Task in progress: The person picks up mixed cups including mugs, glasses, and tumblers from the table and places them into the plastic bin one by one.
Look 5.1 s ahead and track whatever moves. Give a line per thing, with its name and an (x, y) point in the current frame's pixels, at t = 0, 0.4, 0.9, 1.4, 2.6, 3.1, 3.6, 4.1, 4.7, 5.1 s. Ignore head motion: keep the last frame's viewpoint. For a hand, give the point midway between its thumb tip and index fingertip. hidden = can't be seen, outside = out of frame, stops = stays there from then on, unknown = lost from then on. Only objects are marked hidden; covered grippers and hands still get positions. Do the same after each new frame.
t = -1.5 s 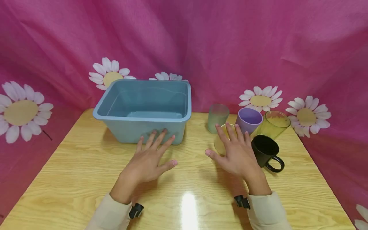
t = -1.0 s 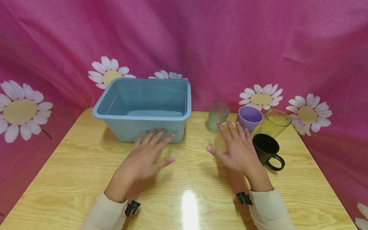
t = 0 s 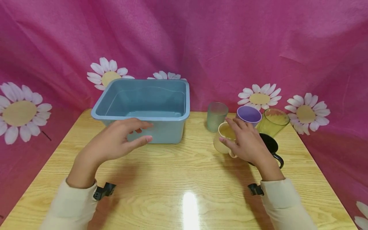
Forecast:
cream mug: (224, 139) (224, 139) (224, 139) (224, 139) (223, 140) (222, 138) (222, 139) (222, 139) (221, 129) (216, 115)
left hand: (156, 134) (129, 109) (105, 96) (103, 98) (104, 103) stops
right hand: (223, 128) (223, 133) (223, 133) (222, 131) (220, 132) (220, 133) (219, 133) (221, 133) (221, 123) (217, 108)

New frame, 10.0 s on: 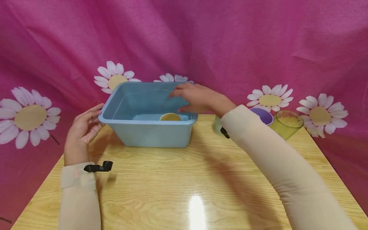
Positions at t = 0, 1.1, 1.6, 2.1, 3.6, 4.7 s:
black mug: (273, 149) (273, 149) (273, 149) (269, 154) (260, 155) (205, 111)
right hand: (177, 107) (234, 118) (255, 132) (265, 145) (257, 149) (209, 105)

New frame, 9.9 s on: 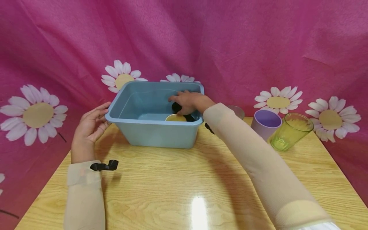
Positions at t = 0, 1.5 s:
right hand: (175, 108) (206, 93)

